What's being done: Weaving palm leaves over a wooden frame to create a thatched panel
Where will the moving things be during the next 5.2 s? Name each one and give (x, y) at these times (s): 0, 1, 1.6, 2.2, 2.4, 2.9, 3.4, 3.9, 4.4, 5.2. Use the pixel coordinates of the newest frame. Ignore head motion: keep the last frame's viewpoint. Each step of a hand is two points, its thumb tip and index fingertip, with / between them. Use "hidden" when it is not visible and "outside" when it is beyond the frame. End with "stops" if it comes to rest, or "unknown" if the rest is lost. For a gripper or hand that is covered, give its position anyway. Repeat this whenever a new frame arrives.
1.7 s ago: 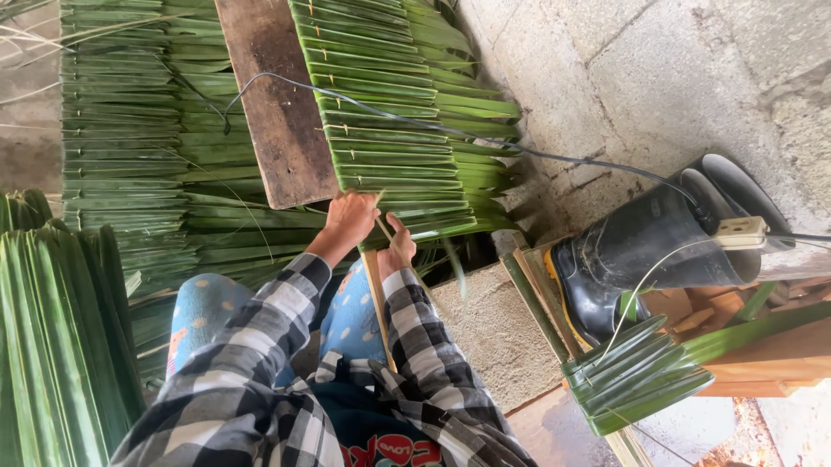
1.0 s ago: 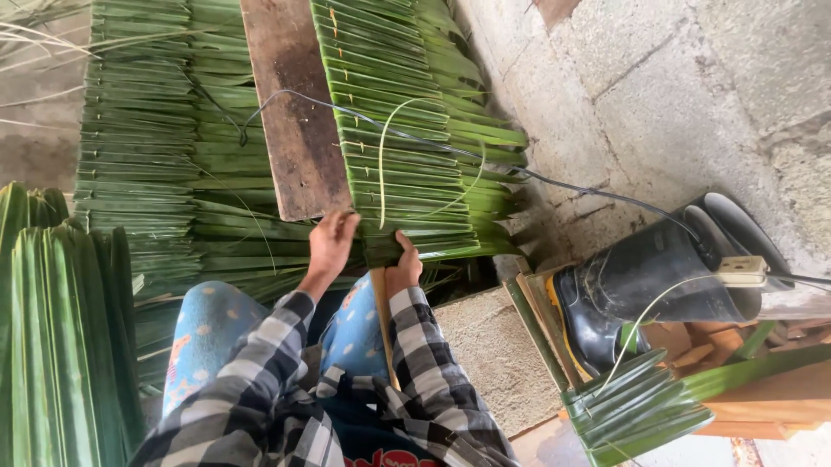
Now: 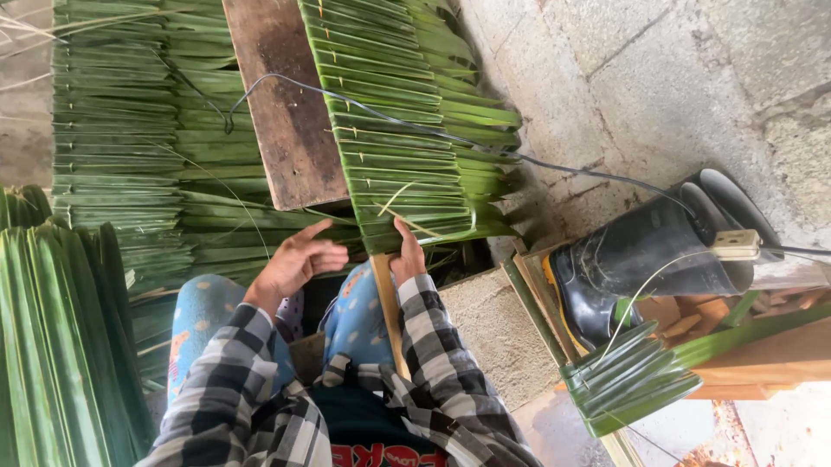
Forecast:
thin pale stitching strip: (461, 221) (461, 221) (461, 221) (461, 221) (461, 221) (461, 221) (461, 221) (459, 215) (455, 227) (401, 229)
thatched palm panel on wooden stick: (396, 123) (389, 131) (389, 129) (392, 130) (392, 128) (392, 128) (392, 126) (388, 119) (386, 110) (374, 106)
left hand: (329, 243)/(328, 221) (365, 252)/(360, 250) (361, 254)/(358, 253) (375, 251)/(368, 258) (373, 250)/(369, 255) (372, 250)/(371, 252) (368, 246)/(371, 247) (382, 231)/(376, 231) (377, 212)/(383, 219) (469, 410)/(460, 408)

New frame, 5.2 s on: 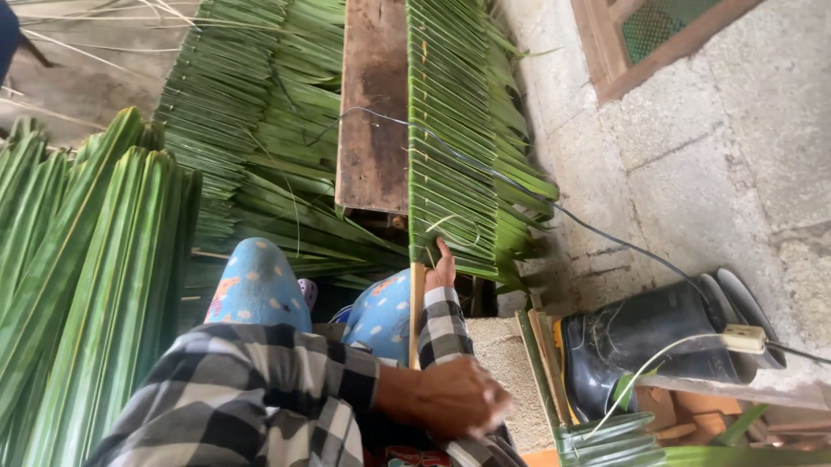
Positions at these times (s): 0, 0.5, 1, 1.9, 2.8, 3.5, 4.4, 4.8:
thin pale stitching strip: (475, 236) (440, 230) (552, 238) (475, 187) (517, 188) (509, 221) (520, 182) (520, 182)
thatched palm panel on wooden stick: (457, 140) (458, 141) (470, 133) (468, 149) (469, 164) (466, 159) (467, 171) (467, 167)
left hand: (495, 412)/(485, 410) outside/(694, 461) (518, 187)/(524, 182) (442, 206)/(434, 201) (459, 251)/(467, 251) (472, 335)/(469, 347) (325, 299)/(340, 300) (330, 281)/(346, 288)
right hand: (442, 238)/(436, 241) (441, 239)/(441, 243) (444, 240)/(445, 246) (442, 237)/(444, 248) (450, 232)/(428, 239) (439, 226)/(411, 237) (452, 248)/(464, 247) (468, 252)/(459, 254)

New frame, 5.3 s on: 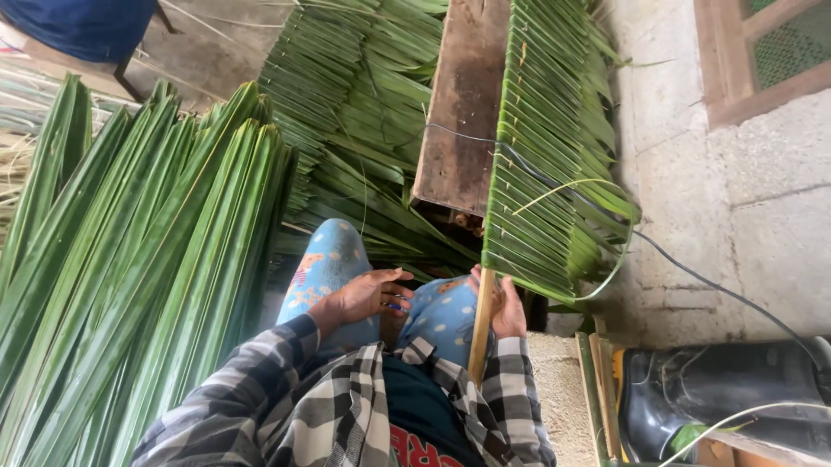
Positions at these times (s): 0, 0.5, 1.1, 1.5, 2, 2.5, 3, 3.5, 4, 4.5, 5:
thatched palm panel on wooden stick: (552, 149) (542, 139) (527, 134) (524, 129) (527, 130) stops
long green palm leaf: hidden hidden (173, 234) (177, 236) (175, 241) (179, 245) (240, 276) (294, 288) (307, 322) stops
long green palm leaf: hidden hidden hidden hidden hidden hidden hidden hidden (71, 285) (61, 297) (52, 276)
left hand: (401, 267)/(411, 277) (387, 265)/(396, 269) (187, 231)/(172, 225) (225, 251)/(193, 245) (218, 253)/(179, 234) (172, 245)/(154, 234) (250, 257)/(233, 241) (315, 273)/(300, 252) (118, 222)/(112, 222) (118, 227)/(107, 228) (55, 210)/(73, 232)
right hand: (511, 275)/(491, 270) (488, 281)/(477, 274) (495, 276)/(479, 273) (495, 275)/(481, 276) (497, 284)/(485, 281) (497, 284)/(481, 278) (505, 298)/(511, 292) (352, 295)/(348, 271) (326, 302)/(318, 298) (335, 294)/(329, 295) (335, 291)/(330, 285)

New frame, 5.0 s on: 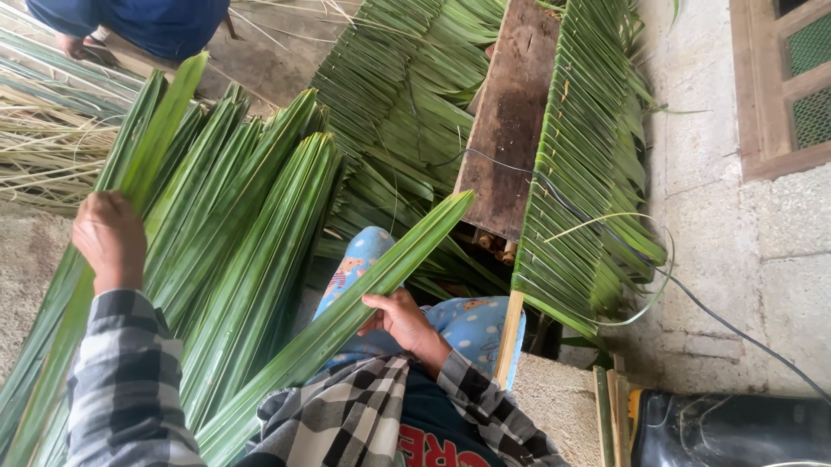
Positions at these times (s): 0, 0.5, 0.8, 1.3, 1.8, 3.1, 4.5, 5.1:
long green palm leaf: (338, 324) (367, 280) (362, 279) (372, 279) (377, 278) (503, 337) (418, 257) (417, 265)
long green palm leaf: (101, 253) (351, 271) (351, 267) (366, 267) (372, 268) (512, 320) (429, 252) (428, 259)
left hand: (112, 191)/(124, 213) (340, 267)/(336, 262) (342, 277)/(341, 267) (366, 274)/(370, 249) (371, 276)/(376, 252) (287, 313)/(307, 229) (519, 325)/(535, 294) (492, 320)/(513, 294)
right hand: (366, 300)/(360, 293) (375, 259)/(373, 249) (375, 264)/(374, 255) (375, 265)/(376, 255) (380, 259)/(377, 260) (740, 320)/(761, 300) (540, 311)/(530, 318) (537, 305)/(522, 311)

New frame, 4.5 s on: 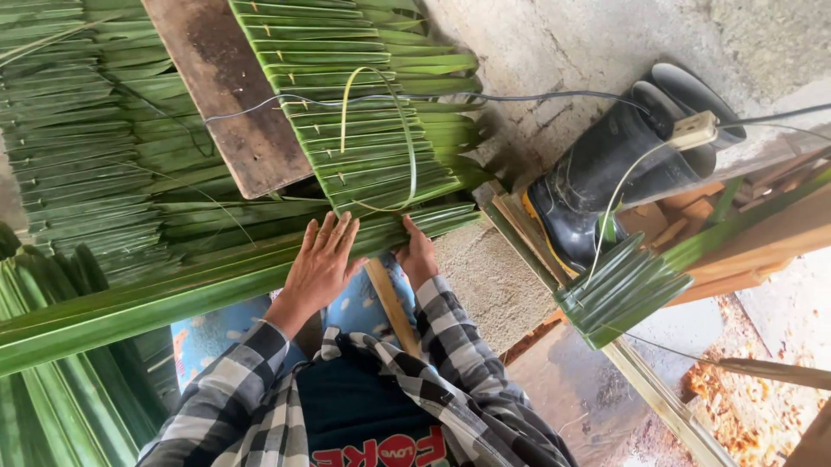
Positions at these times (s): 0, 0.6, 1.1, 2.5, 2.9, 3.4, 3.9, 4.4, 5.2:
long green palm leaf: (247, 279) (253, 285) (246, 290) (380, 225) (398, 234) (398, 232) (399, 228) (400, 223) (401, 221)
long green palm leaf: (244, 269) (250, 276) (243, 280) (380, 220) (395, 228) (395, 226) (396, 223) (397, 218) (398, 216)
left hand: (368, 256)/(356, 219) (352, 268)/(348, 232) (354, 264)/(339, 233) (366, 226)/(360, 238) (370, 227)/(365, 235) (367, 228)/(363, 235) (361, 223)/(358, 231) (350, 217)/(347, 222) (351, 220)/(354, 230)
right hand: (406, 211)/(408, 221) (395, 211)/(395, 223) (385, 217)/(388, 228) (380, 215)/(385, 234) (420, 207)/(393, 225) (441, 200)/(420, 211) (430, 197)/(427, 210) (431, 185)/(440, 203) (428, 193)/(430, 204)

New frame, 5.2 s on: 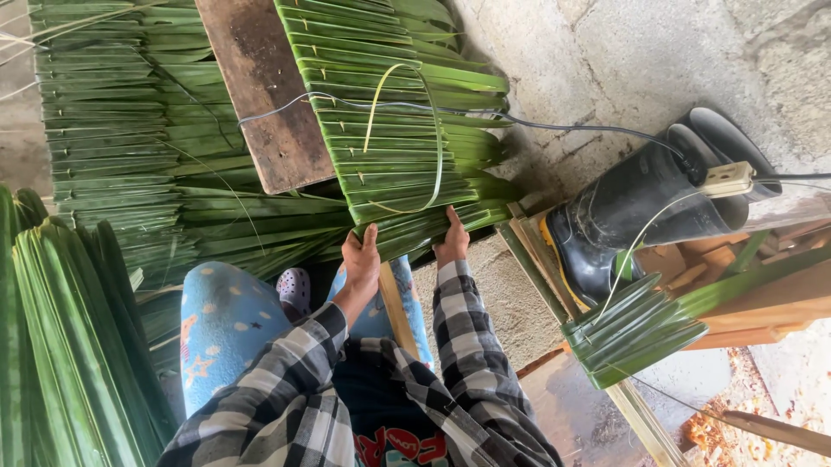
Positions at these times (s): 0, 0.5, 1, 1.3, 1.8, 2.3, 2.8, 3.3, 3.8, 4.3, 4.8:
long green palm leaf: (422, 228) (413, 230) (424, 227) (437, 230) (443, 251) (445, 250) (443, 243) (441, 241) (442, 243) (448, 245) (448, 246)
long green palm leaf: (419, 223) (410, 225) (422, 221) (435, 225) (440, 245) (443, 245) (440, 238) (439, 236) (440, 238) (445, 240) (446, 241)
left hand: (374, 222)/(376, 232) (365, 215)/(362, 223) (354, 220)/(357, 218) (358, 219)/(359, 217) (367, 225)/(369, 227) (369, 222)/(371, 233) (361, 221)/(362, 224) (362, 229)/(367, 235) (363, 217)/(384, 226) (373, 221)/(394, 230) (365, 210)/(371, 229)
right hand: (451, 203)/(451, 215) (445, 211)/(441, 211) (462, 204)/(466, 218) (472, 216)/(476, 221) (475, 230)/(481, 250) (471, 240)/(472, 251) (477, 231)/(470, 247) (479, 228)/(471, 246) (483, 225)/(476, 247) (485, 225)/(479, 250) (481, 221)/(479, 243)

